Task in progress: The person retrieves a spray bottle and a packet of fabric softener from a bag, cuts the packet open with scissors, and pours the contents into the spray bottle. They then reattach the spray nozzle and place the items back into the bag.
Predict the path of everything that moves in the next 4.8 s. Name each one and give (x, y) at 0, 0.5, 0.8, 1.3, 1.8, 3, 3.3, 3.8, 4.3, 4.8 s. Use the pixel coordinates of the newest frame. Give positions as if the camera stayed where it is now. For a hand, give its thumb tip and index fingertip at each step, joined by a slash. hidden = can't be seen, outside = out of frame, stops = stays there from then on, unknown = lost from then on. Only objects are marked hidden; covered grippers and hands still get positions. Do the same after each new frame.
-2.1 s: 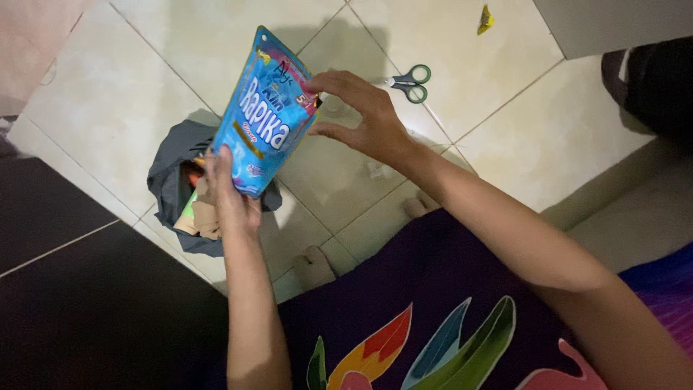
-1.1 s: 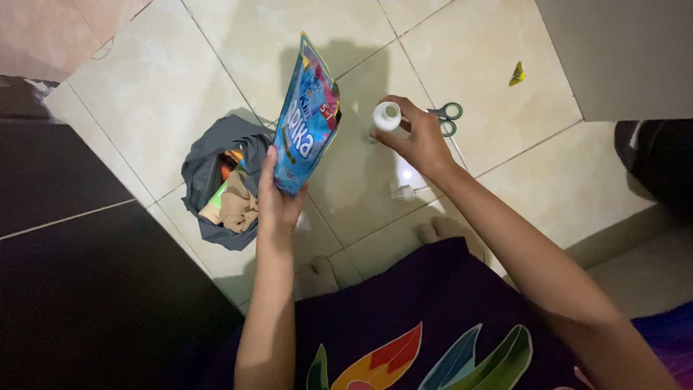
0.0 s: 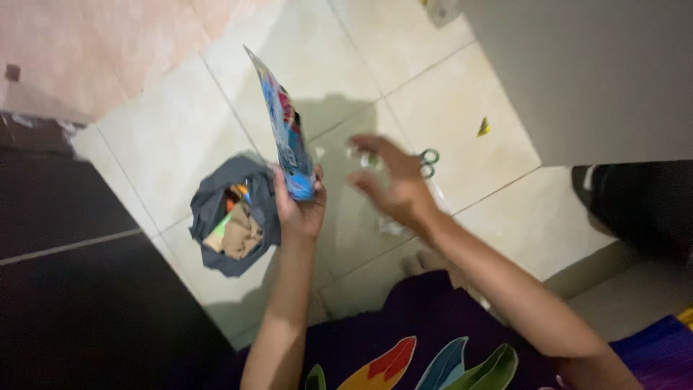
blue Rapika fabric softener pouch: (286, 130) (416, 62) (508, 28) (479, 79) (476, 84) stops
small white spray bottle: (368, 160) (368, 160) (368, 160) (368, 160) (372, 165) (383, 187) (389, 188) (388, 190) (390, 192) (381, 197)
white spray nozzle with tube: (389, 225) (389, 225) (389, 225) (389, 225) (389, 225) (504, 102) (489, 119) (402, 165) (409, 174) (396, 186)
left hand: (274, 168)/(298, 158) (352, 120)/(366, 94) (324, 125)/(315, 92) (354, 191)/(341, 151) (381, 176)/(369, 146) (398, 198)/(385, 171) (405, 199)/(392, 170) (410, 202)/(393, 167) (416, 206)/(395, 167) (403, 208)/(391, 165)
right hand: (345, 182)/(355, 139) (445, 118)/(439, 128) (511, 62)/(512, 76) (486, 107)/(491, 109) (421, 223)/(410, 215) (489, 135)/(486, 99) (468, 155)/(474, 116) (401, 196)/(401, 158) (405, 226)/(423, 134) (390, 203)/(409, 170)

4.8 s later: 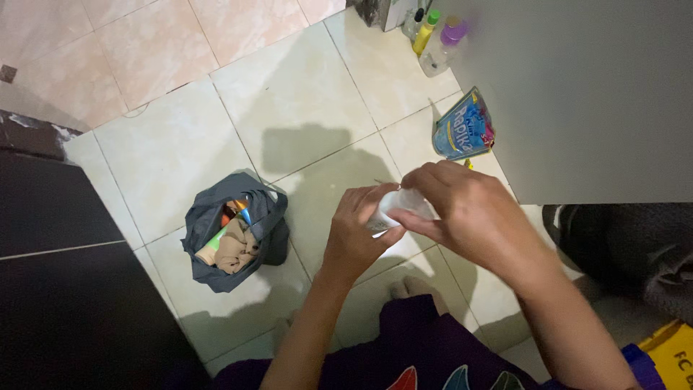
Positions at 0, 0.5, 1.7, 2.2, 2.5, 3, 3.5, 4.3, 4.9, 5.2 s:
blue Rapika fabric softener pouch: (463, 127) (463, 127) (463, 127) (463, 127) (463, 127) (463, 127) (463, 127) (463, 127) (463, 127) (459, 146)
small white spray bottle: (384, 214) (371, 216) (377, 239) (380, 211) (384, 237) (386, 233) (383, 217) (340, 183) stops
white spray nozzle with tube: (403, 203) (382, 192) (385, 197) (389, 181) (390, 197) (389, 187) (389, 177) (339, 178) stops
left hand: (401, 228)/(393, 188) (398, 221)/(377, 187) (397, 250)/(402, 220) (402, 214)/(393, 181) (402, 243)/(403, 218) (402, 234)/(402, 202) (402, 214)/(397, 194) (357, 181)/(342, 172) (373, 229)/(370, 226) (415, 209)/(417, 201)
right hand: (395, 218)/(412, 191) (386, 216)/(373, 170) (390, 219)/(367, 183) (379, 202)/(374, 178) (386, 215)/(370, 191) (383, 207)/(370, 193) (382, 195)/(376, 175) (456, 182)/(470, 173) (485, 140)/(485, 143) (481, 149)/(481, 149)

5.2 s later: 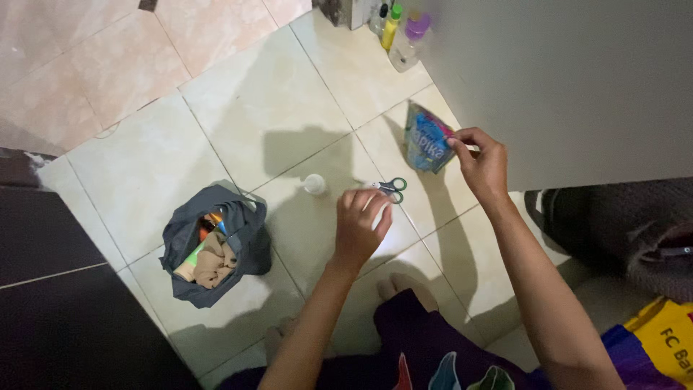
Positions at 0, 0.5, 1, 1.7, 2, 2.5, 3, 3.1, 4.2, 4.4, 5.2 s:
blue Rapika fabric softener pouch: (429, 139) (428, 173) (431, 177) (414, 178) (412, 180) (411, 184) (413, 180) (415, 179) (437, 75) (442, 73) (446, 75)
left hand: (389, 206)/(389, 198) (422, 156)/(419, 154) (418, 158)/(420, 158) (401, 158)/(406, 157) (403, 164)/(403, 157) (405, 166)/(406, 164) (413, 160)/(410, 164) (415, 160)/(412, 163) (350, 130)/(351, 108) (313, 137)/(311, 119) (165, 231)/(165, 215)
right hand: (451, 139)/(451, 139) (434, 164)/(431, 162) (432, 164)/(438, 162) (412, 173)/(412, 161) (413, 173)/(410, 164) (413, 175)/(410, 165) (419, 169)/(418, 164) (422, 168)/(420, 163) (458, 86)/(459, 79) (463, 90)/(471, 78) (392, 206)/(394, 180)

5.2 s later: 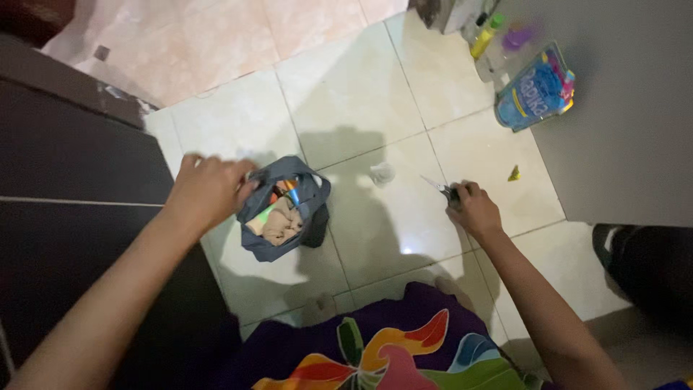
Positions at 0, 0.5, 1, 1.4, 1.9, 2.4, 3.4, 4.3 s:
small white spray bottle: (381, 174) (381, 174) (381, 174) (381, 174) (381, 174) (386, 170) (479, 157) (479, 157)
white spray nozzle with tube: (382, 171) (382, 171) (382, 171) (382, 171) (382, 171) (389, 162) (490, 152) (490, 152)
green-handled scissors: (448, 192) (420, 237) (297, 217) (280, 212) (280, 212) (280, 212) (280, 212) (285, 208)
left hand: (253, 185)/(254, 172) (251, 207)/(236, 199) (255, 201)/(256, 202) (240, 204)/(241, 205) (261, 216)/(247, 210) (261, 207)/(250, 199) (271, 195)/(251, 180) (254, 199)/(249, 192)
right hand: (449, 211)/(456, 185) (424, 247)/(426, 217) (294, 225)/(319, 210) (302, 218)/(297, 202) (318, 209)/(310, 188) (383, 178)/(389, 161) (501, 178)/(517, 151) (523, 171)/(524, 170)

